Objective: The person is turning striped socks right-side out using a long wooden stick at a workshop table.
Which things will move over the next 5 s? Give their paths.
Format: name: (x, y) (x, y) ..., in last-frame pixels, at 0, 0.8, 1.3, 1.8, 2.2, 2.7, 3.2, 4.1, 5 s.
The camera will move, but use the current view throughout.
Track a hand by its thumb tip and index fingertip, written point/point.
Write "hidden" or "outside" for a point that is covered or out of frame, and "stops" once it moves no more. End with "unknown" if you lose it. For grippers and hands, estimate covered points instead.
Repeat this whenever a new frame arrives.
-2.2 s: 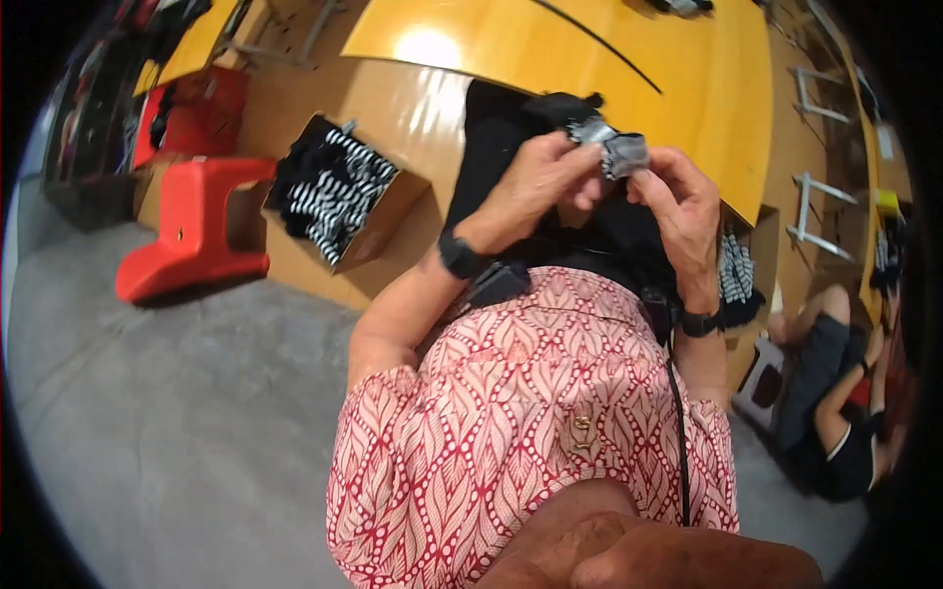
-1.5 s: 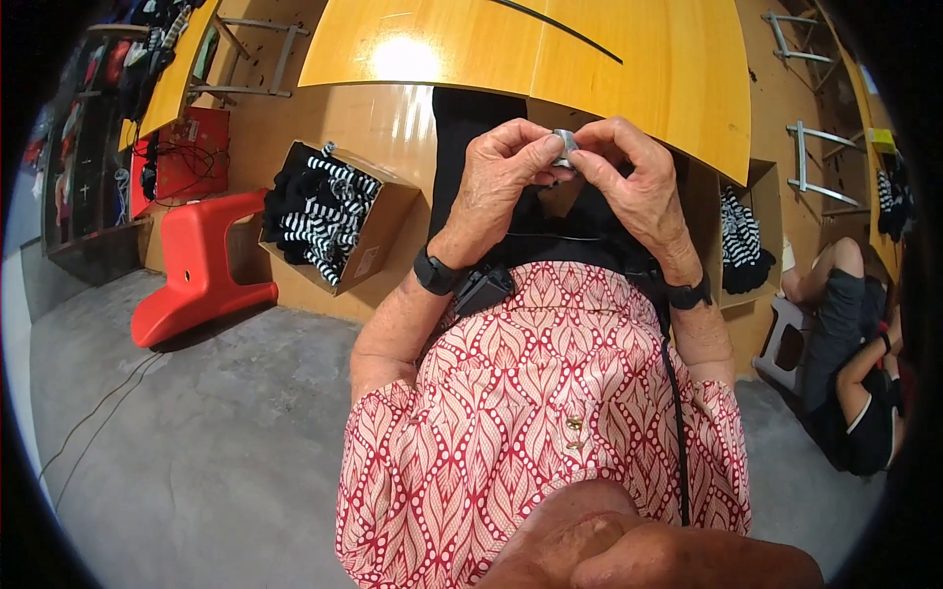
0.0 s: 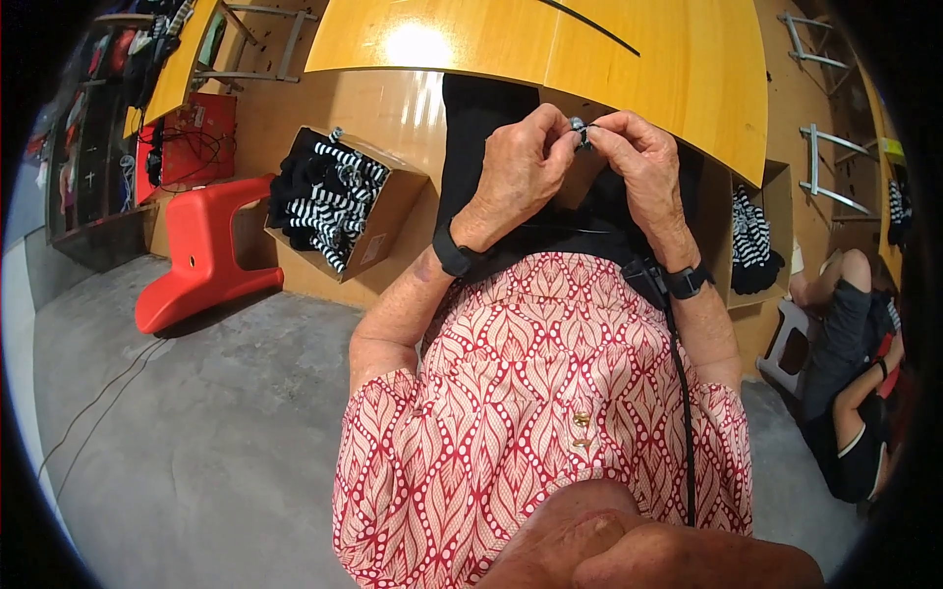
left hand: (574, 133)/(565, 136) (573, 130)/(579, 138) (583, 137)/(577, 138) (584, 134)/(577, 137) (586, 125)/(577, 131) (571, 131)/(571, 122) (576, 137)/(587, 142) (567, 127)/(570, 133) (575, 133)/(575, 128)

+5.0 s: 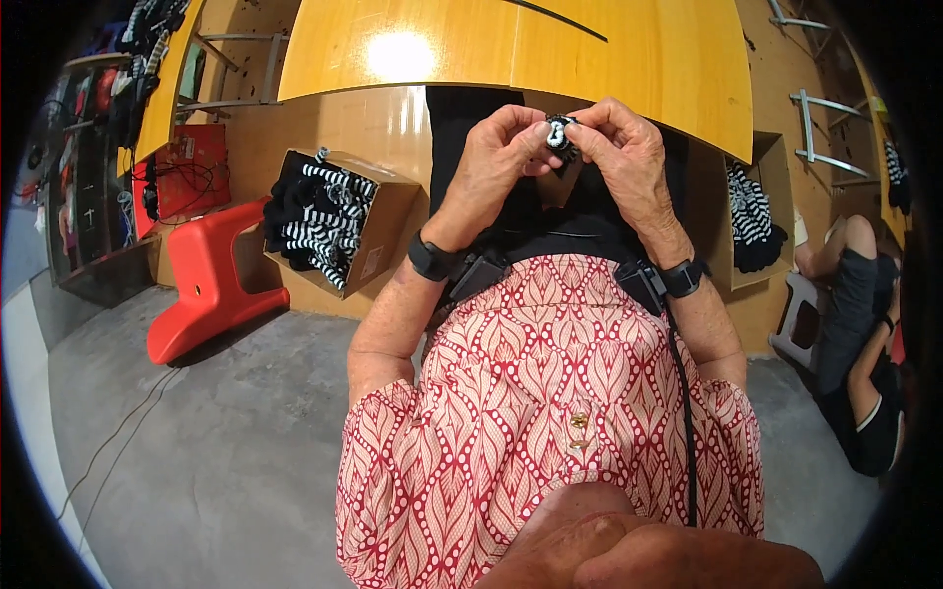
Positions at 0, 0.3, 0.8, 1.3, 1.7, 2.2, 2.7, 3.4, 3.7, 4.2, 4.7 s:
left hand: (550, 130)/(551, 125) (539, 120)/(537, 119) (546, 135)/(549, 126) (542, 138)/(543, 128) (542, 142)/(540, 121) (542, 141)/(541, 118) (549, 151)/(539, 118) (558, 159)/(547, 141) (547, 143)/(532, 134) (547, 145)/(540, 127) (548, 152)/(544, 128)
right hand: (570, 131)/(573, 133) (566, 130)/(573, 131) (571, 131)/(572, 133) (560, 137)/(565, 142) (570, 134)/(571, 144) (565, 154)/(560, 146) (567, 150)/(569, 140) (576, 139)/(572, 136) stops

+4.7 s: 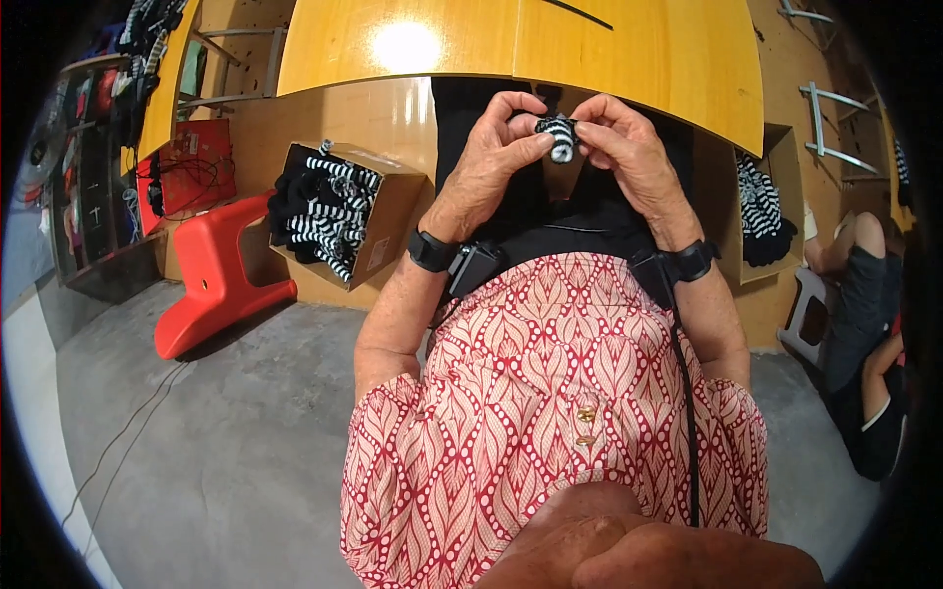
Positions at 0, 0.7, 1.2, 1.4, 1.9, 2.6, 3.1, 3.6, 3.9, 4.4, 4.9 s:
black and white striped sock: (558, 138) (546, 145) (554, 141) (554, 140) (550, 143) (545, 132) (555, 138) (558, 127) (547, 123) (550, 123) (528, 141)
left hand: (551, 141)/(546, 117) (546, 135)/(545, 134) (554, 133)/(546, 113) (553, 129)/(547, 110) (555, 137)/(562, 134) (542, 128)/(535, 123) (540, 129)/(536, 124) (524, 119)/(520, 112) (539, 136)/(530, 117) (515, 152)/(527, 143) (512, 159)/(525, 143)
right hand: (581, 126)/(574, 124) (564, 145)/(566, 129) (578, 137)/(579, 131) (573, 134)/(568, 136) (575, 130)/(580, 129) (568, 131)/(571, 131) (562, 136)/(563, 136) (585, 121)/(582, 119) (573, 134)/(572, 123) (563, 138)/(561, 125) (545, 154)/(547, 137)

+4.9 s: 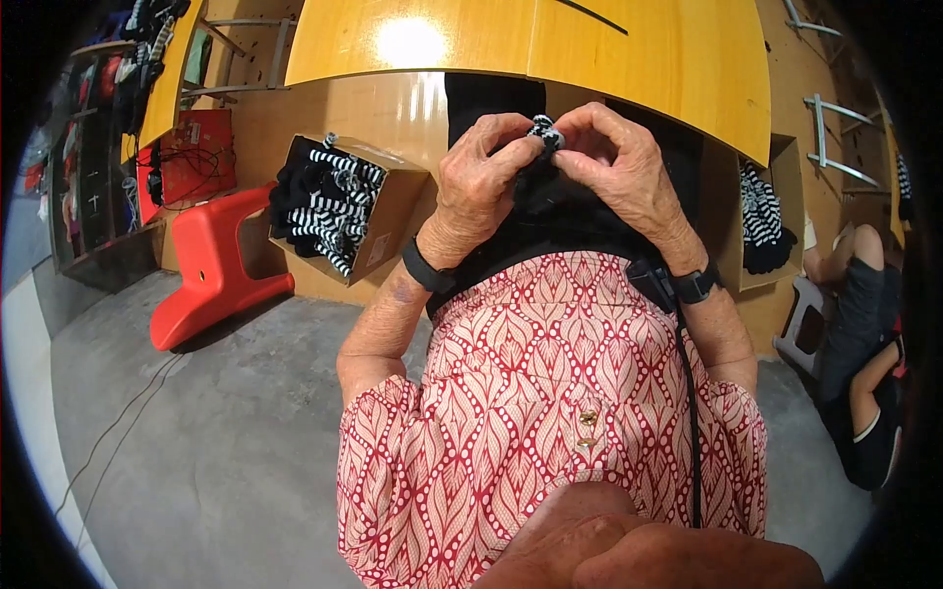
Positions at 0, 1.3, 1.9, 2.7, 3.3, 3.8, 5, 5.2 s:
black and white striped sock: (542, 141) (623, 116) (698, 112) (648, 112) (621, 103) (625, 87) (638, 113) (643, 96)
left hand: (525, 159)/(539, 144) (587, 121)/(606, 102) (676, 100)/(689, 89) (641, 136)/(655, 128) (600, 116)/(602, 98) (604, 77)/(592, 67) (615, 133)/(632, 122) (624, 107)/(625, 83)
right hand: (559, 156)/(562, 138) (638, 139)/(656, 129) (704, 117)/(716, 106) (656, 124)/(671, 119) (646, 121)/(648, 110) (648, 130)/(659, 116) (652, 105)/(666, 102) (648, 118)/(660, 103)

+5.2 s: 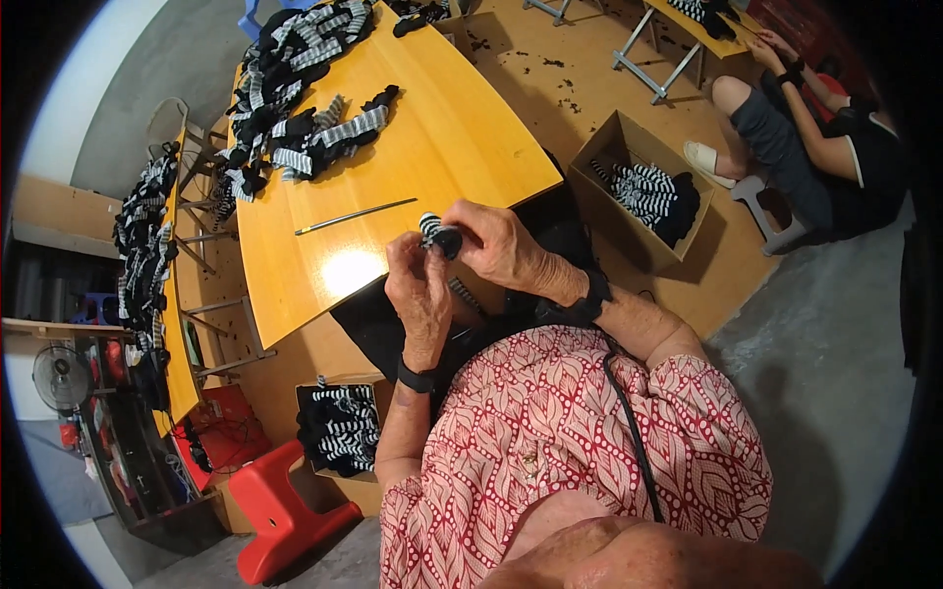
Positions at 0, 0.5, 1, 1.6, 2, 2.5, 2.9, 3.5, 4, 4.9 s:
black and white striped sock: (441, 236) (427, 233) (440, 246) (432, 256) (430, 250) (436, 258) (421, 265) (381, 277) (363, 296) (350, 279)
long thin dark stick: (355, 215) (355, 215) (355, 215) (355, 215) (355, 215) (355, 215) (355, 215) (355, 215) (362, 221) (395, 304)
left hand: (438, 252)/(425, 239) (420, 252)/(415, 239) (435, 247)/(433, 243) (428, 253)/(421, 242) (427, 257)/(429, 256) (438, 269)/(440, 267) (395, 261)/(412, 240) (353, 266)/(368, 260) (339, 287)/(343, 269) (321, 280)/(333, 264)
right hand: (455, 244)/(450, 230) (446, 236)/(446, 219) (450, 236)/(443, 228) (443, 251)/(440, 242) (444, 248)/(441, 240) (448, 251)/(443, 243) (442, 255)/(435, 249) (427, 261)/(417, 254) (423, 210)/(409, 203) (499, 287)/(464, 274)

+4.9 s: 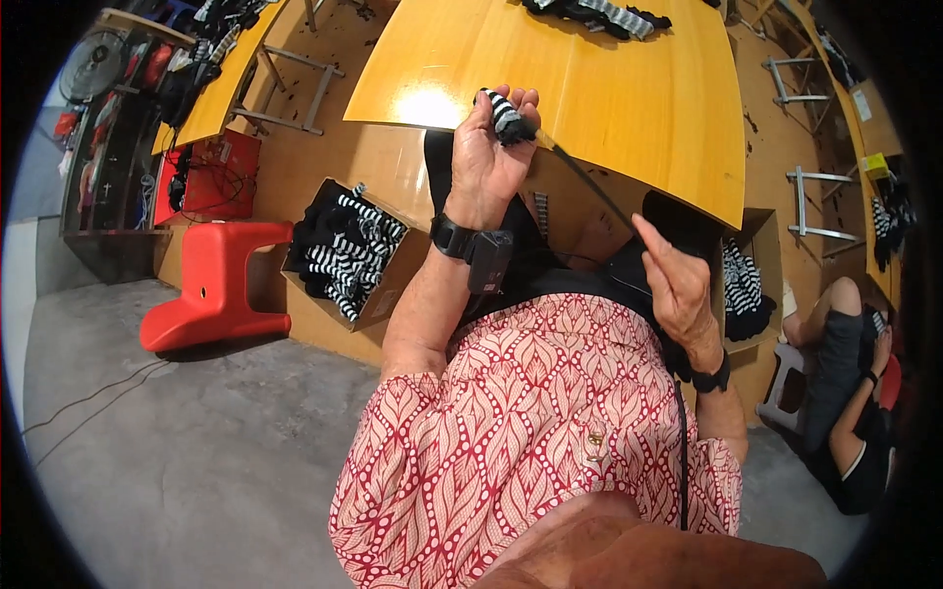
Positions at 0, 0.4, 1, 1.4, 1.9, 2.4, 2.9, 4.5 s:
black and white striped sock: (507, 119) (514, 109) (531, 71) (532, 73) (558, 50) (552, 89) (582, 89) (574, 110)
long thin dark stick: (595, 188) (589, 187) (591, 157) (587, 153) (607, 141) (614, 175) hidden hidden
left hand: (476, 95)/(504, 92) (498, 86)/(517, 86) (549, 70)/(570, 83) (475, 25)/(539, 17) (571, 45)/(604, 69) (475, 15)/(535, 14) (589, 55)/(627, 74) (527, 31)/(572, 32)
right hand: (651, 254)/(640, 217) (637, 255)/(630, 214) (623, 226)/(619, 179) (630, 236)/(623, 188) (623, 202)/(615, 147) (629, 207)/(625, 177) (628, 186)/(629, 188) (642, 197)/(638, 177)

